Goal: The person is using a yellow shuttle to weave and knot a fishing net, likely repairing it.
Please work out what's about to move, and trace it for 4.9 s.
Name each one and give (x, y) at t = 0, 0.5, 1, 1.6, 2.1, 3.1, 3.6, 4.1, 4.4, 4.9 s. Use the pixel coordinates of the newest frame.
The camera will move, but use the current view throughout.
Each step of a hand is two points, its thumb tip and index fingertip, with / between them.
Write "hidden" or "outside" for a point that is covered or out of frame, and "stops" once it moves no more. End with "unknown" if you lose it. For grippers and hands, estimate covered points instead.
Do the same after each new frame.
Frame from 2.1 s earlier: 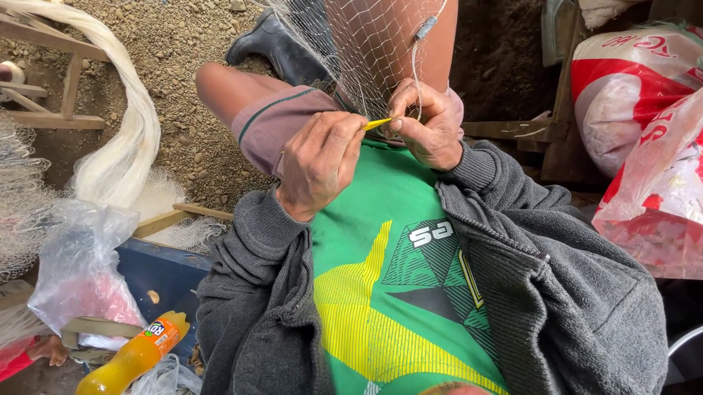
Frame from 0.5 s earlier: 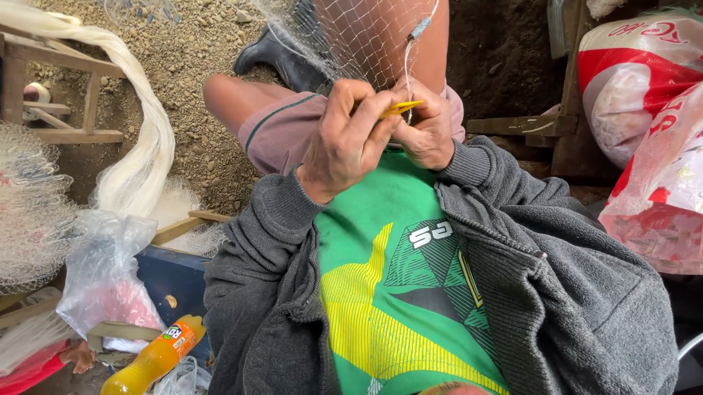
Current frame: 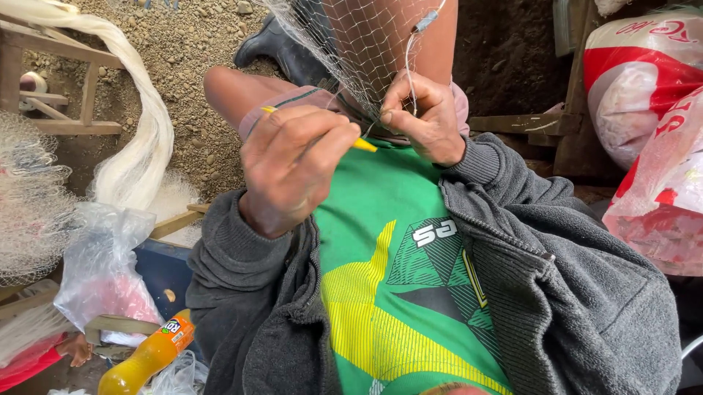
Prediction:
yellow netting shuttle: (319, 129) (331, 146) (333, 221) (322, 218) (310, 214) (323, 239) (324, 246) (301, 243) (283, 242) (255, 185)
white mesh fishing net: (360, 50) (365, 54) (369, 60) (373, 67) (372, 63) (362, 69) stops
left hand: (336, 137)/(355, 129) (363, 154)/(377, 141) (335, 237)/(343, 236) (349, 212)/(368, 198) (337, 210)/(345, 188) (349, 235)/(377, 227) (346, 242)/(375, 233) (334, 227)/(358, 225) (324, 225)/(343, 221) (282, 178)/(305, 166)
right hand: (380, 111)/(389, 114) (384, 108)/(395, 111) (382, 133)/(390, 130) (384, 139)/(390, 132) (384, 128)/(392, 125) (375, 150)/(381, 143) stops

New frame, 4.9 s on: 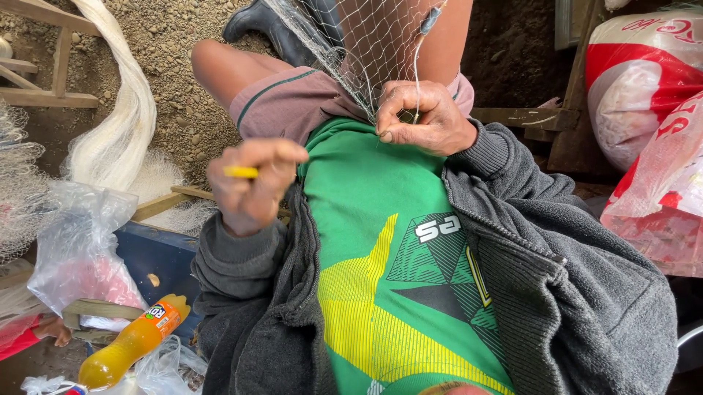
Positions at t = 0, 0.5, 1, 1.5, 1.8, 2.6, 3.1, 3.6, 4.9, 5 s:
yellow netting shuttle: (246, 172) (250, 193) (274, 227) (297, 194) (295, 193) (300, 194) (283, 206) (248, 229) (329, 134) (335, 134)
white mesh fishing net: (360, 50) (369, 59) (364, 43) (369, 41) (365, 53) (366, 58) (369, 47) (379, 49) (377, 40) (378, 37)
left hand: (276, 166)/(300, 154) (289, 175)/(303, 165) (320, 219)/(345, 196) (340, 154)/(350, 145) (360, 172)/(344, 137) (333, 156)/(344, 167) (323, 166)/(327, 143) (290, 197)/(306, 189) (347, 136)/(353, 108) (358, 127)/(364, 113)
right hand: (376, 137)/(378, 130) (418, 224)/(409, 214) (364, 139)/(374, 139) (361, 142)/(368, 140) (364, 139)/(370, 136) (356, 153)/(360, 148) (384, 133)/(373, 128) (385, 138)/(392, 126) (427, 81)/(399, 79) (428, 80)/(397, 70)

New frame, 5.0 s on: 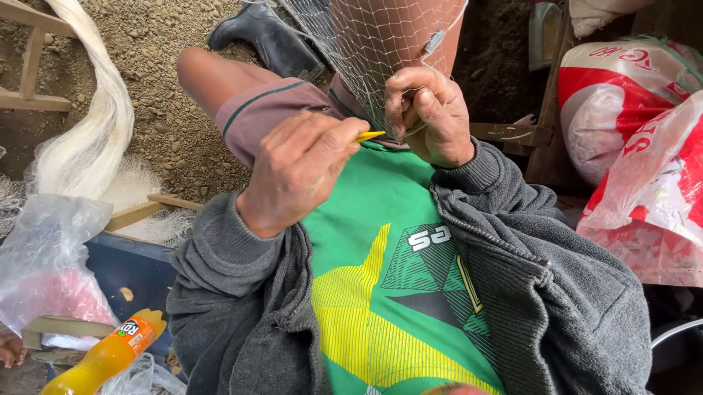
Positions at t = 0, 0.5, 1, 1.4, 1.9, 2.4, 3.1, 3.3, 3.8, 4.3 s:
yellow netting shuttle: (335, 143) (312, 123) (307, 113) (336, 101) (366, 186) (344, 134) (308, 118) (305, 116) (337, 152) (344, 205)
white mesh fishing net: (376, 53) (371, 49) (371, 43) (369, 31) (369, 43) (373, 50) (378, 47) (377, 46) (379, 44) (378, 51)
left hand: (358, 137)/(364, 124) (356, 108)/(351, 103) (329, 96)/(349, 95) (392, 117)/(381, 72) (358, 219)/(377, 208) (346, 130)/(351, 113) (322, 112)/(328, 106) (328, 112)/(334, 108) (353, 157)/(372, 149) (333, 222)/(346, 225)
right hand: (422, 95)/(393, 84) (397, 112)/(384, 85) (390, 108)/(387, 101) (386, 108)/(386, 103) (379, 113)/(378, 106) (383, 112)/(380, 96) (389, 109)/(384, 107) (390, 111)/(385, 111) (385, 110)/(382, 107) (380, 114)/(381, 106)

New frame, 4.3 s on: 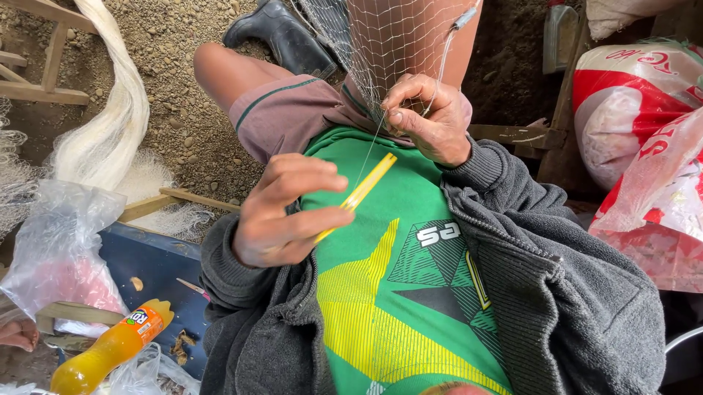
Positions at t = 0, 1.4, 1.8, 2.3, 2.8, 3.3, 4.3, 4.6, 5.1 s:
yellow netting shuttle: (351, 202) (313, 216) (337, 186) (340, 180) (320, 177) (277, 152) (338, 113) (364, 115) (307, 201)
left hand: (340, 219)/(353, 222) (338, 208)/(361, 203) (358, 189)/(375, 177) (359, 183)/(377, 178) (342, 163)/(359, 156) (287, 156)/(293, 120) (377, 110)/(381, 104) (405, 133)/(413, 113) (303, 244)/(310, 233)
right hand: (390, 114)/(391, 105) (392, 118)/(385, 103) (384, 99)/(387, 105) (392, 78)/(399, 88) (434, 59)/(392, 61) (418, 92)/(400, 84) (414, 101)/(400, 78) (405, 121)/(397, 114) (404, 106)/(397, 92)

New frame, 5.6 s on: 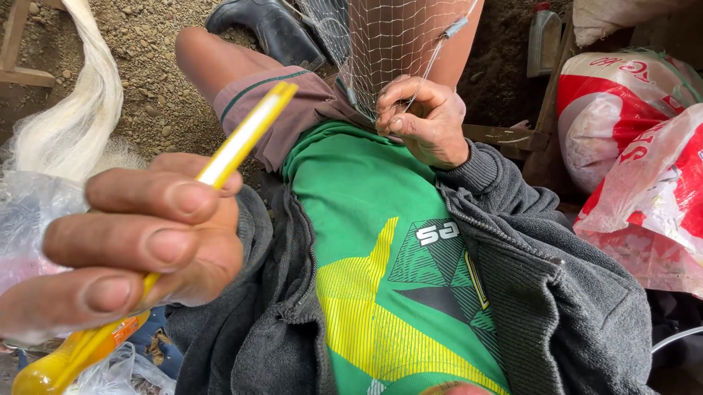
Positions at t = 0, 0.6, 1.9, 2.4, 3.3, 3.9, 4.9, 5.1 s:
yellow netting shuttle: (187, 214) (307, 106) (276, 155) (263, 171) (273, 197) (269, 201) (261, 181) (254, 174)
white mesh fishing net: (390, 50) (389, 52) (384, 52) (378, 54) (375, 59) (376, 59) (379, 53) (379, 54)
left hand: (168, 287)/(146, 272) (343, 109)/(341, 105) (256, 170)/(249, 163) (296, 168)/(295, 142) (317, 185)/(338, 177) (313, 186)/(334, 183) (306, 163)/(322, 160) (300, 156)/(314, 150)
right hand: (389, 125)/(384, 101) (395, 116)/(388, 115) (387, 117)/(379, 116) (388, 115)/(374, 114) (378, 125)/(376, 119) (384, 118)/(381, 115) stops

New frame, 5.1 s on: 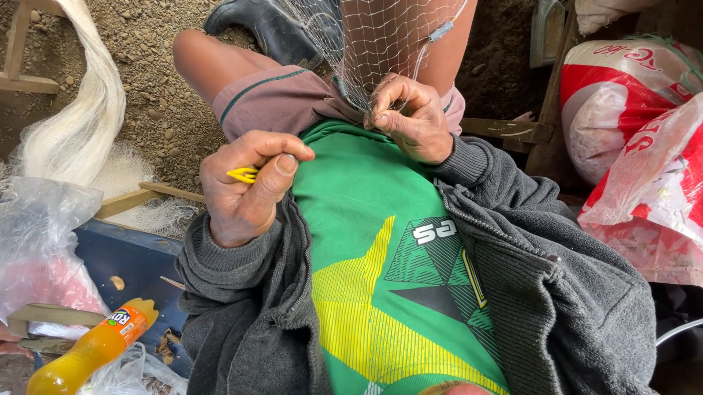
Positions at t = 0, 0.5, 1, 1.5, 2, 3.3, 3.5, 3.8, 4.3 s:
yellow netting shuttle: (246, 174) (355, 191) (364, 155) (343, 122) (350, 119) (289, 155) (309, 151) (329, 147) (327, 135)
left hand: (292, 155)/(306, 149) (411, 186)/(430, 151) (399, 160)/(402, 118) (359, 117)/(360, 108) (374, 116)/(367, 103) (319, 136)/(309, 105) (347, 141)/(339, 111) (367, 140)/(378, 135) (370, 128)/(386, 116)
right hand: (373, 119)/(378, 114) (390, 117)/(390, 105) (411, 83)/(394, 94) (411, 87)/(392, 94) (408, 82)/(390, 92) (378, 110)/(369, 99) (372, 115)/(366, 100) (370, 118)/(366, 109) (366, 127)/(364, 115)

